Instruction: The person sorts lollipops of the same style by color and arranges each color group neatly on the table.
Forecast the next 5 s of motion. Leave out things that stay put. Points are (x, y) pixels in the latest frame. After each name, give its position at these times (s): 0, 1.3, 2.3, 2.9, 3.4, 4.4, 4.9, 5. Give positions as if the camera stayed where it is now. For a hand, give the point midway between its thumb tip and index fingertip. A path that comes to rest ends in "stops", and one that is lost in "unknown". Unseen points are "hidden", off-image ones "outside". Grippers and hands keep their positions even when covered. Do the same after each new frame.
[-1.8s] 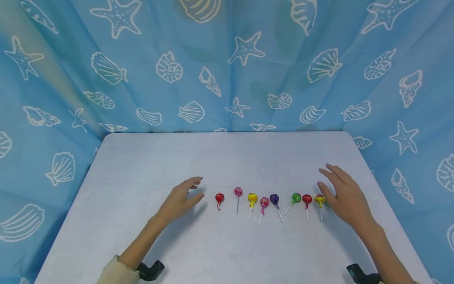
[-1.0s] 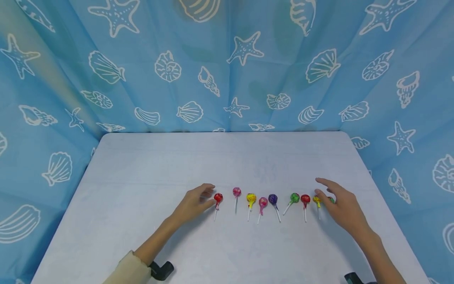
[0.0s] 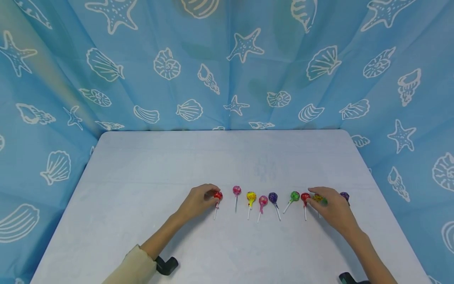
red lollipop: (218, 199) (203, 175) (184, 148) (181, 147) stops
red lollipop: (305, 200) (305, 199) (305, 198) (306, 197) (313, 190) (283, 159) (253, 143) (247, 141)
left hand: (223, 194) (208, 170) (189, 143) stops
right hand: (309, 194) (307, 195) (307, 195) (308, 195) (315, 187) (286, 156) (256, 140) (250, 138)

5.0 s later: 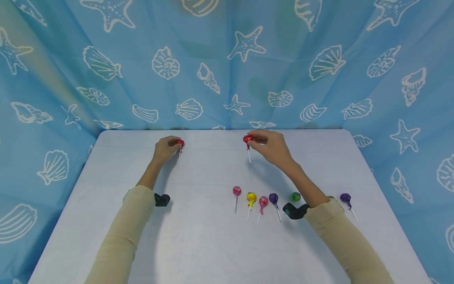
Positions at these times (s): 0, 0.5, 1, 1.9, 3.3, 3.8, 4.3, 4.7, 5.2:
red lollipop: (248, 142) (226, 142) (211, 140) (202, 145) stops
right hand: (251, 139) (230, 138) (216, 136) (207, 142) (205, 141) (207, 141) (209, 138) (213, 136) (223, 143)

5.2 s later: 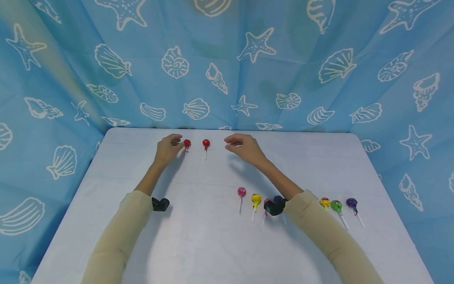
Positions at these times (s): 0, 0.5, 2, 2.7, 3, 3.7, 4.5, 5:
pink lollipop: (242, 194) (242, 194) (242, 194) (242, 195) (242, 195) (240, 194) (206, 178) (191, 173)
left hand: (189, 140) (199, 145) (244, 187) (247, 189) (247, 190) (245, 190) (213, 174) (197, 168)
right hand: (229, 144) (252, 155) (276, 201) (273, 202) (271, 202) (269, 204) stops

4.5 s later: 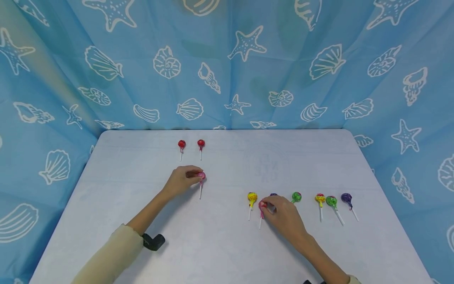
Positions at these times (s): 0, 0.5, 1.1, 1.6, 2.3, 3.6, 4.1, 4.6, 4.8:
pink lollipop: (201, 178) (186, 173) (181, 168) stops
pink lollipop: (262, 208) (262, 208) (262, 208) (262, 208) (262, 208) (251, 189) (219, 176) (205, 172) (202, 171)
left hand: (208, 174) (192, 168) (187, 163) stops
right hand: (264, 204) (264, 203) (265, 203) (265, 203) (264, 204) (252, 185) (221, 172) (207, 167) (205, 166)

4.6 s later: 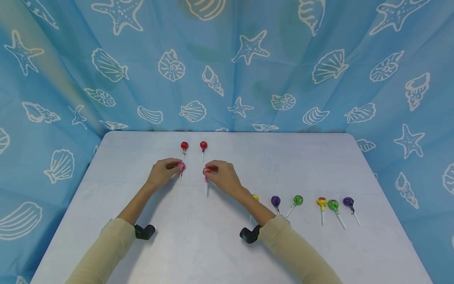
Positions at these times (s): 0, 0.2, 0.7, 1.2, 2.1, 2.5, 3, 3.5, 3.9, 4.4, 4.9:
left hand: (187, 164) (187, 164) (187, 163) (188, 163) (188, 163) (188, 163) (187, 162) (188, 161) (204, 168) (221, 178) (234, 186)
right hand: (209, 169) (207, 168) (205, 164) (205, 164) (205, 163) (205, 163) (208, 161) (218, 160) (230, 162) (256, 165) (282, 171)

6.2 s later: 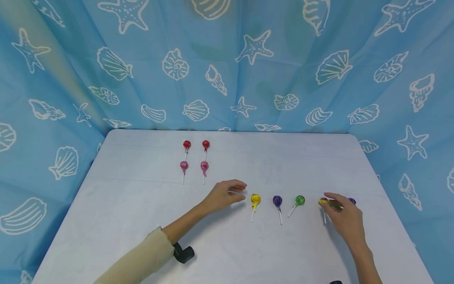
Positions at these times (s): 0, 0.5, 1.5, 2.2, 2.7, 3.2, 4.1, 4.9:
yellow lollipop: (255, 201) (255, 201) (256, 201) (257, 202) (249, 199) (226, 194) (189, 190) (183, 190)
left hand: (248, 190) (252, 192) (257, 196) (259, 195) (251, 194) (230, 189) (193, 186) (187, 185)

